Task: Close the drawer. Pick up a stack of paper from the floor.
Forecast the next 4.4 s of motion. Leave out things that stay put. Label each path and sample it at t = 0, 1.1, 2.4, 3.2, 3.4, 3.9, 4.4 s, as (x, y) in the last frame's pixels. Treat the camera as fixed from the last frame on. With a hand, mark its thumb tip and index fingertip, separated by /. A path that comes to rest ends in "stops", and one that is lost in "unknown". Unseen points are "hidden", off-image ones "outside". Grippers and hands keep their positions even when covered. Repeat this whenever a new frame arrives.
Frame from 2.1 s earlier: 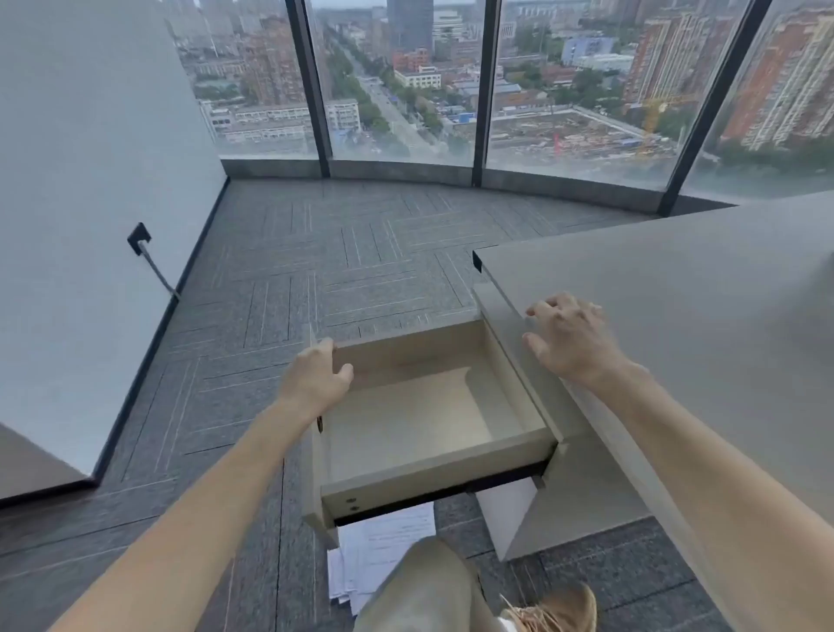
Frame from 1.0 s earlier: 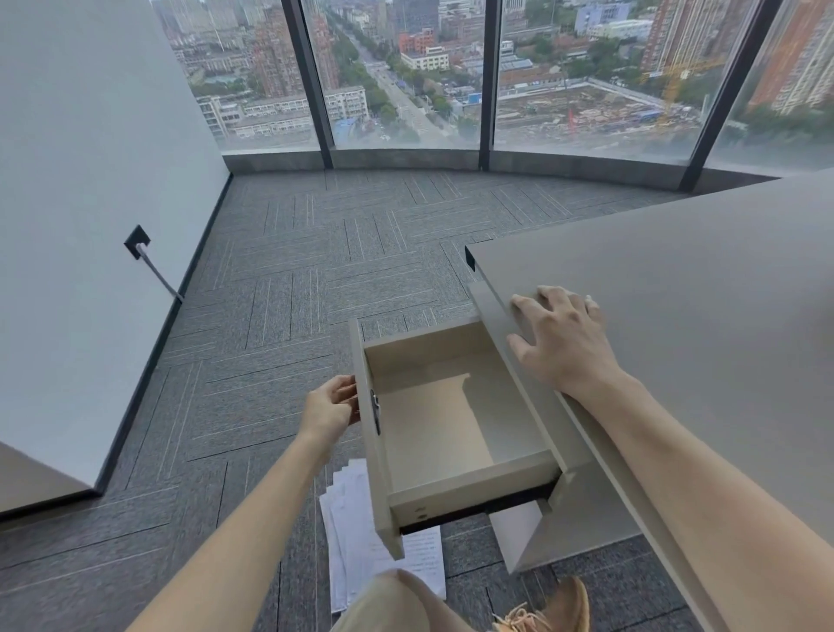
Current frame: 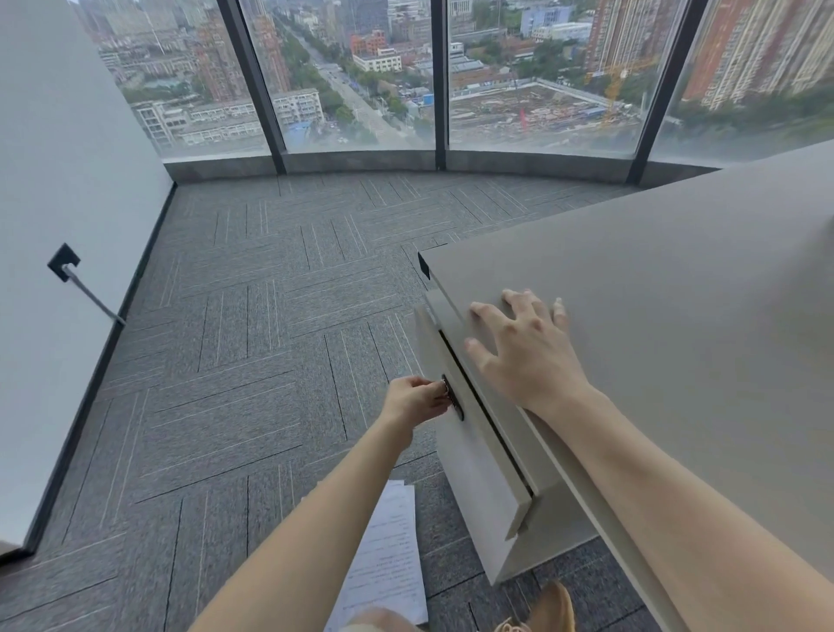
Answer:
beige cabinet drawer: (469, 420) (482, 416) (478, 393) stops
left hand: (445, 387)/(444, 392) (456, 385)/(458, 385) (306, 460)/(294, 449) (189, 558)/(176, 561) (232, 539)/(231, 540) (287, 550)/(288, 549) (305, 564)/(298, 565)
right hand: (468, 336)/(473, 302) (469, 340)/(475, 308) (396, 437)/(415, 408) (283, 522)/(309, 490) (298, 503)/(321, 489) (344, 516)/(357, 510) (377, 539)/(386, 530)

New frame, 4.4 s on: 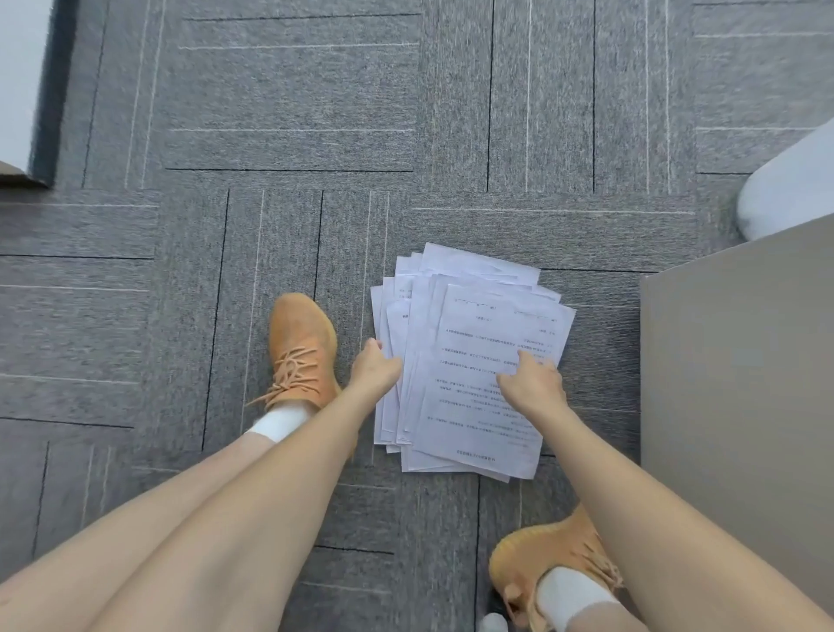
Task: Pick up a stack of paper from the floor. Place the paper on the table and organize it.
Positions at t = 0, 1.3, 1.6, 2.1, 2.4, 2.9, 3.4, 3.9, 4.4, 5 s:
stack of printed white paper: (467, 365) (459, 375) (463, 382) (492, 313) hidden hidden hidden hidden hidden hidden
left hand: (393, 362)/(381, 351) (422, 376)/(413, 370) (417, 371)/(413, 364) (378, 315)/(398, 281) unknown
right hand: (507, 374)/(518, 360) (512, 374)/(516, 359) (518, 377)/(521, 373) (586, 307)/(581, 291) unknown

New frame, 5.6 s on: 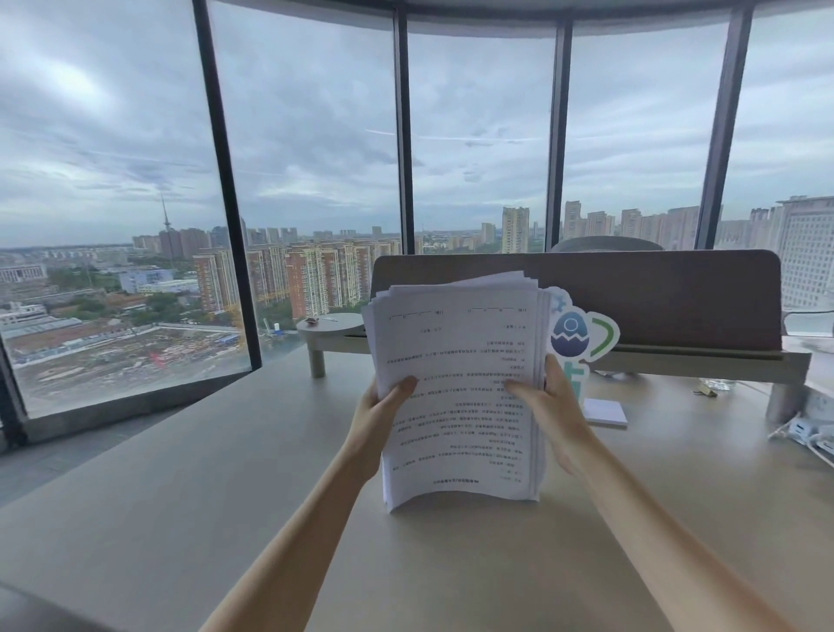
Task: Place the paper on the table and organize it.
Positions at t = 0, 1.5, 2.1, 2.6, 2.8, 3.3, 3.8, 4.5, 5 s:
stack of printed white paper: (459, 391) (451, 374) (445, 384) (370, 398) (350, 412) (316, 437) (304, 415) (292, 411) (290, 410)
left hand: (415, 381)/(418, 372) (425, 414)/(426, 412) (418, 426)/(419, 429) (334, 417)/(339, 424) (310, 429)/(316, 435) (257, 441)/(258, 446) (248, 421)/(259, 424) (238, 406)/(244, 409) (235, 405)/(237, 406)
right hand: (505, 382)/(513, 359) (502, 396)/(499, 386) (495, 426)/(490, 413) (430, 402)/(416, 402) (413, 419)/(401, 423) (371, 441)/(362, 444) (357, 413)/(349, 420) (327, 416)/(332, 410) (322, 407)/(321, 411)

